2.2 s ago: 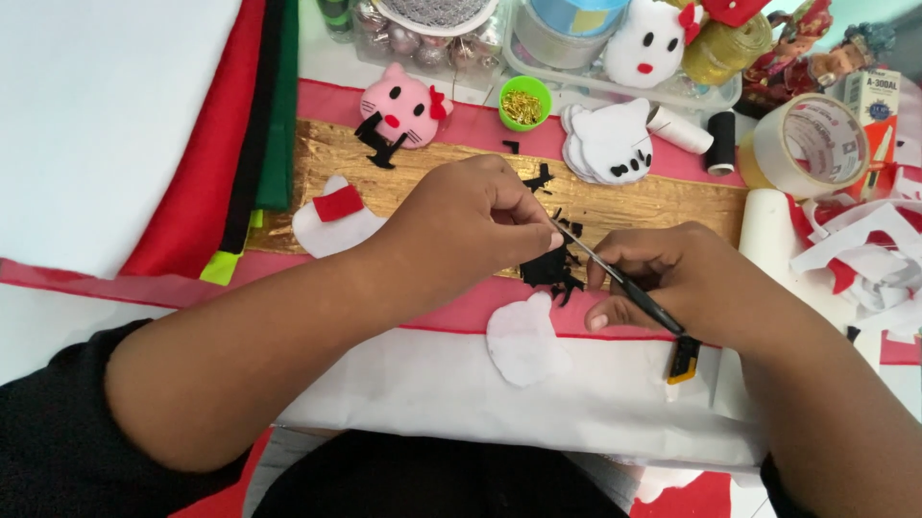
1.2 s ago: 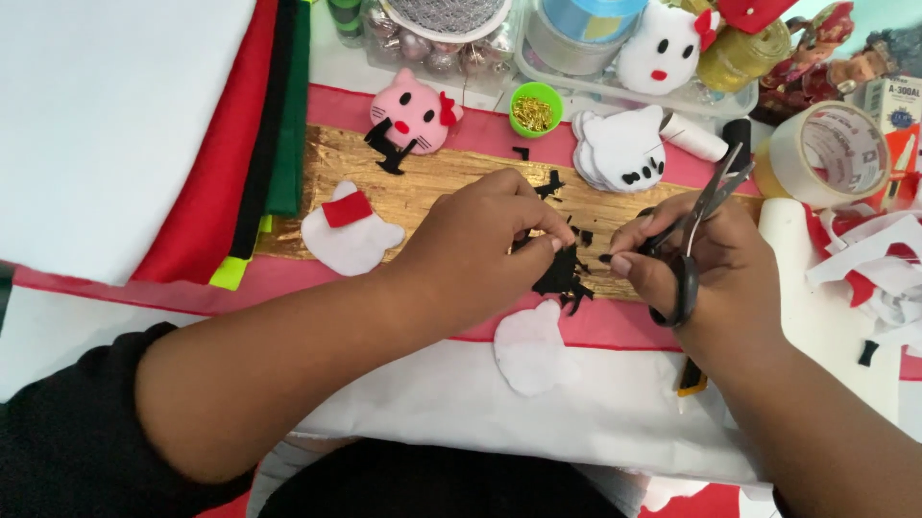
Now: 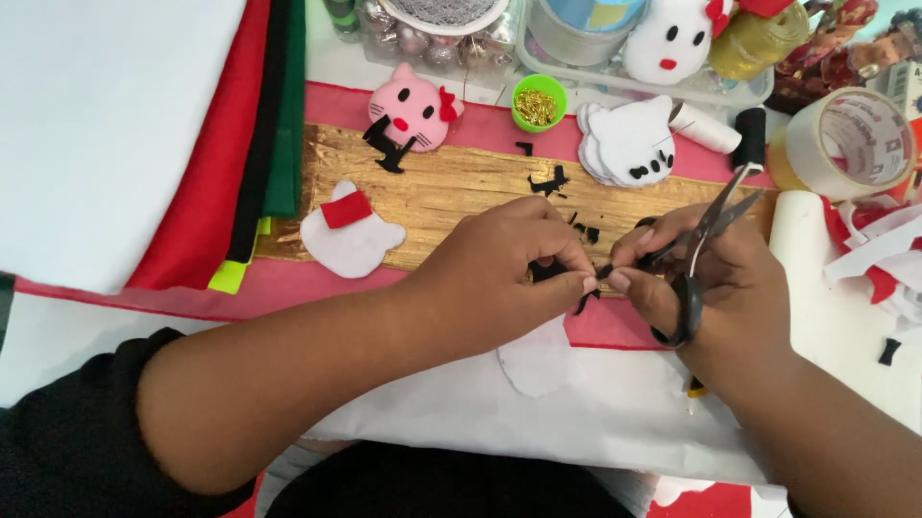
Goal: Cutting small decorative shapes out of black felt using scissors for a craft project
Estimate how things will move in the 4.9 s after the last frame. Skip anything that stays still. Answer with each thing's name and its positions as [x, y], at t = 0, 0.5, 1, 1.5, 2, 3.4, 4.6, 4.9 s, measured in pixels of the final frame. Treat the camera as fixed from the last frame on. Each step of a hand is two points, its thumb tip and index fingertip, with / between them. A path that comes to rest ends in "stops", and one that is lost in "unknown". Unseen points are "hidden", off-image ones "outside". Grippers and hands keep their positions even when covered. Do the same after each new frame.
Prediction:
black-handled scissors: [694, 256] [682, 260] [669, 265] [667, 261] [685, 262] [728, 235] [624, 293] [622, 293]
tiny black felt piece: [604, 272] [597, 277] [591, 283] [594, 279] [597, 275] [630, 254] [602, 226] [606, 232]
left hand: [576, 283]/[582, 289] [577, 281]/[584, 289] [577, 292]/[579, 296] [586, 275]/[588, 285] [582, 276]/[588, 284] [520, 230]/[601, 199] [587, 240]/[588, 249] [595, 246]/[586, 275]
right hand: [615, 282]/[650, 250] [609, 287]/[636, 257] [603, 289]/[623, 262] [602, 282]/[623, 256] [612, 284]/[642, 249] [641, 252]/[689, 219] [576, 331]/[589, 297] [583, 334]/[595, 312]

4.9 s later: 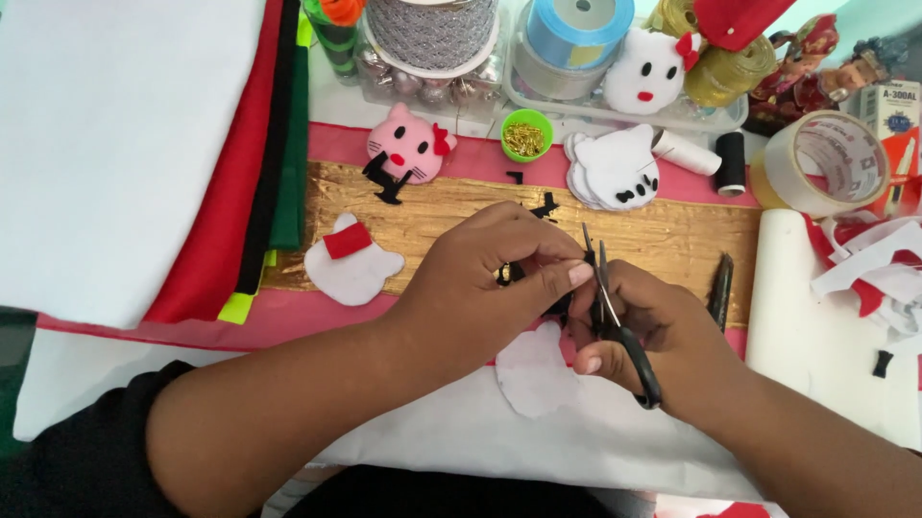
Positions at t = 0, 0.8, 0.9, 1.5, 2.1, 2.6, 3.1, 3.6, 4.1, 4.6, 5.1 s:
black-handled scissors: [611, 314] [607, 314] [607, 314] [629, 296] [650, 299] [664, 287] [617, 307] [612, 310] [610, 307] stops
tiny black felt piece: [589, 258] [587, 262] [587, 261] [582, 260] [585, 284] [587, 302] [584, 256] [592, 259] [592, 261] [588, 259] [582, 259]
left hand: [580, 271]/[573, 298] [575, 275]/[576, 295] [576, 276]/[576, 299] [564, 273]/[568, 274] [567, 320]/[574, 321] [566, 304]/[572, 308] [564, 259]/[573, 260] [572, 268]/[579, 268] [571, 270]/[581, 272] [569, 267]/[574, 265] [562, 263]/[568, 265]
right hand: [575, 354]/[587, 332] [564, 353]/[582, 324] [562, 351]/[580, 326] [583, 323]/[599, 293] [592, 322]/[614, 293] [602, 308]/[623, 284] [579, 344]/[587, 316] [571, 348]/[591, 327] [571, 344]/[588, 323] [565, 347]/[590, 325] [563, 350]/[586, 323]

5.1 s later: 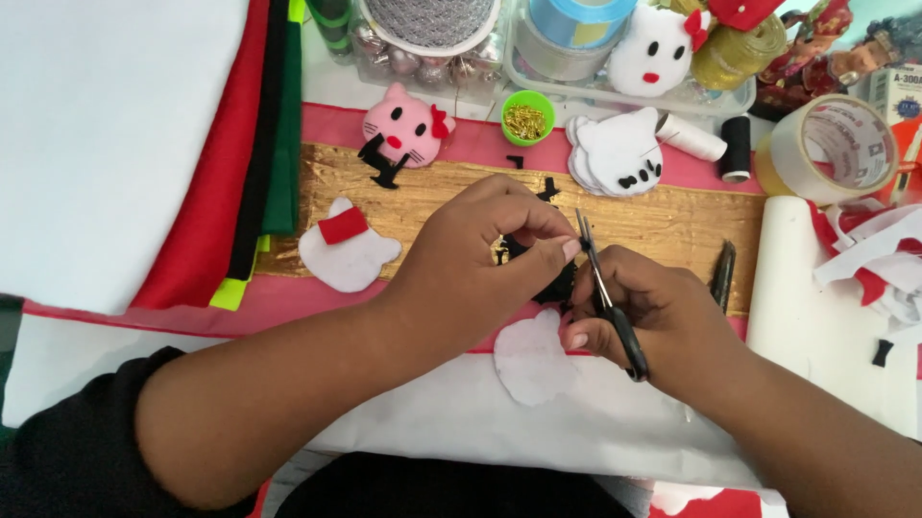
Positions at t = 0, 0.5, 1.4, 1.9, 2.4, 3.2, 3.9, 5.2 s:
black-handled scissors: [604, 295] [601, 296] [600, 295] [599, 294] [643, 263] [674, 273] [659, 285] [688, 280]
tiny black felt piece: [583, 243] [580, 242] [580, 242] [579, 242] [585, 259] [592, 283] [585, 291] hidden
left hand: [562, 247]/[568, 250] [561, 241]/[562, 245] [562, 233]/[561, 241] [558, 235]/[556, 244] [565, 240]/[559, 249] [561, 261]/[582, 255] [569, 290]/[574, 291] [604, 278]/[558, 281]
right hand: [561, 337]/[585, 310] [559, 339]/[584, 314] [559, 338]/[584, 313] [559, 336]/[581, 312] [583, 292]/[608, 272] [604, 299]/[636, 269] [599, 306]/[626, 276] [615, 306]/[649, 274]

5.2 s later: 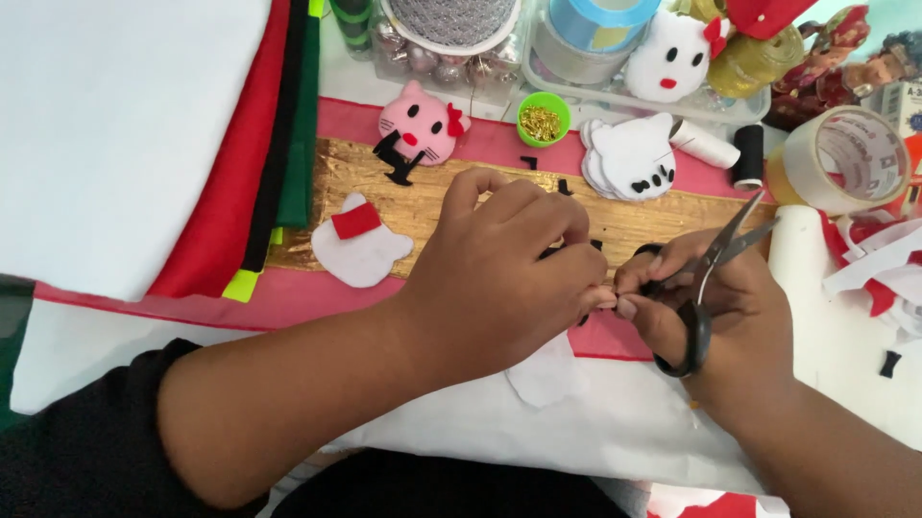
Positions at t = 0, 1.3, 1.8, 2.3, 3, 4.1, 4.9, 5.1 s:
black-handled scissors: [702, 283] [624, 306] [619, 304] [618, 303] [621, 299] [623, 306] [621, 302] [621, 297]
tiny black felt piece: hidden [599, 248] [595, 247] [593, 250] [593, 245] [588, 264] [584, 255] [582, 241]
left hand: [619, 279]/[573, 280] [586, 255]/[588, 273] [578, 259]/[584, 274] [581, 265]/[584, 274] [581, 260]/[583, 271] [563, 268]/[562, 293] [561, 256]/[572, 268] [566, 240]/[566, 256]
right hand: [627, 308]/[662, 276] [585, 353]/[600, 310] [581, 348]/[603, 322] [577, 346]/[595, 315] [580, 341]/[597, 309] [588, 356]/[600, 323] [582, 352]/[599, 321] [585, 346]/[598, 311]

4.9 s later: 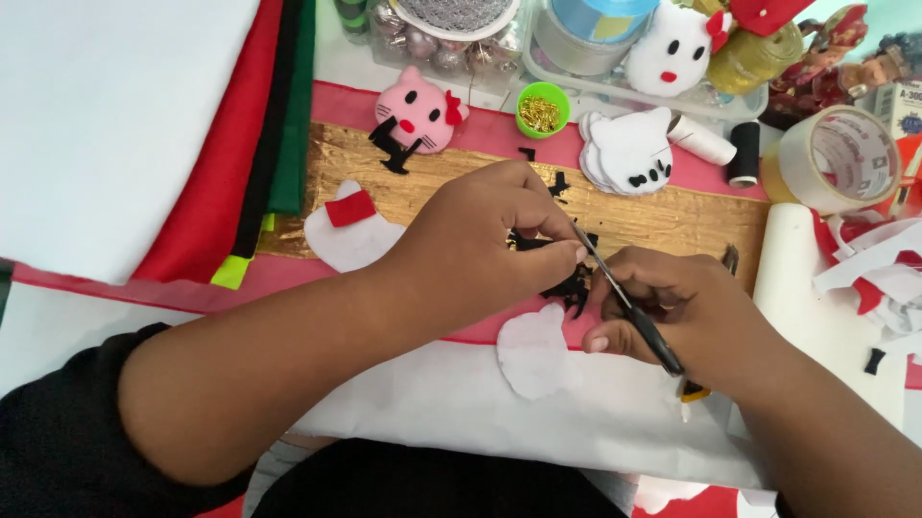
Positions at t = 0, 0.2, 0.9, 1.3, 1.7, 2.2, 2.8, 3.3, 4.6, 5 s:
black-handled scissors: [621, 296] [620, 291] [629, 294] [627, 295] [625, 294] [622, 292] [704, 251] [636, 289] [627, 292] [675, 267]
tiny black felt piece: [588, 248] [586, 234] [583, 228] [577, 229] [578, 230] [577, 228] [598, 257] [604, 247] [604, 245] [596, 277]
left hand: [564, 249]/[575, 261] [570, 233]/[570, 249] [566, 234]/[566, 243] [560, 233]/[560, 243] [560, 233]/[563, 241] [561, 230]/[562, 244] [579, 252]/[582, 260] [581, 247]/[584, 258] [585, 251]/[590, 261] [578, 278]/[583, 291]
right hand: [581, 346]/[598, 315] [584, 339]/[597, 305] [592, 347]/[608, 312] [591, 350]/[608, 314] [589, 351]/[604, 314] [587, 347]/[602, 318] [625, 289]/[655, 259] [589, 325]/[603, 285] [572, 325]/[585, 296] [606, 288]/[636, 260]

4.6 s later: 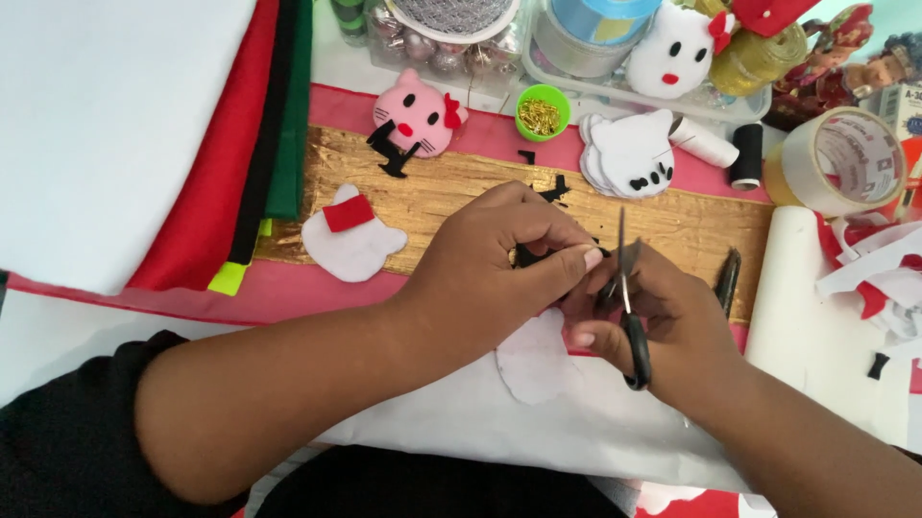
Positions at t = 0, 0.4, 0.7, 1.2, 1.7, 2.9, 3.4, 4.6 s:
black-handled scissors: [627, 299] [676, 273] [702, 250] [757, 154] [743, 161] [697, 218] [674, 255] [666, 255]
tiny black felt piece: [604, 253] [595, 284] [611, 274] [683, 174] [673, 170] stops
jagged black felt scrap: [533, 260] [533, 260] [533, 260] [533, 260] [533, 260] [595, 265] [605, 268] [617, 251]
left hand: [585, 258]/[590, 269] [578, 285]/[582, 298] [579, 272]/[590, 284] [555, 240]/[567, 247] [550, 241]/[564, 245] [542, 261]/[539, 258] [578, 272]/[580, 278] [582, 269]/[577, 275]
right hand: [572, 332]/[584, 302] [606, 294]/[636, 267] [621, 279]/[667, 250] [703, 181]/[729, 154] [700, 177]/[726, 153] [628, 243]/[659, 222] [612, 283]/[633, 255] [604, 279]/[634, 238]

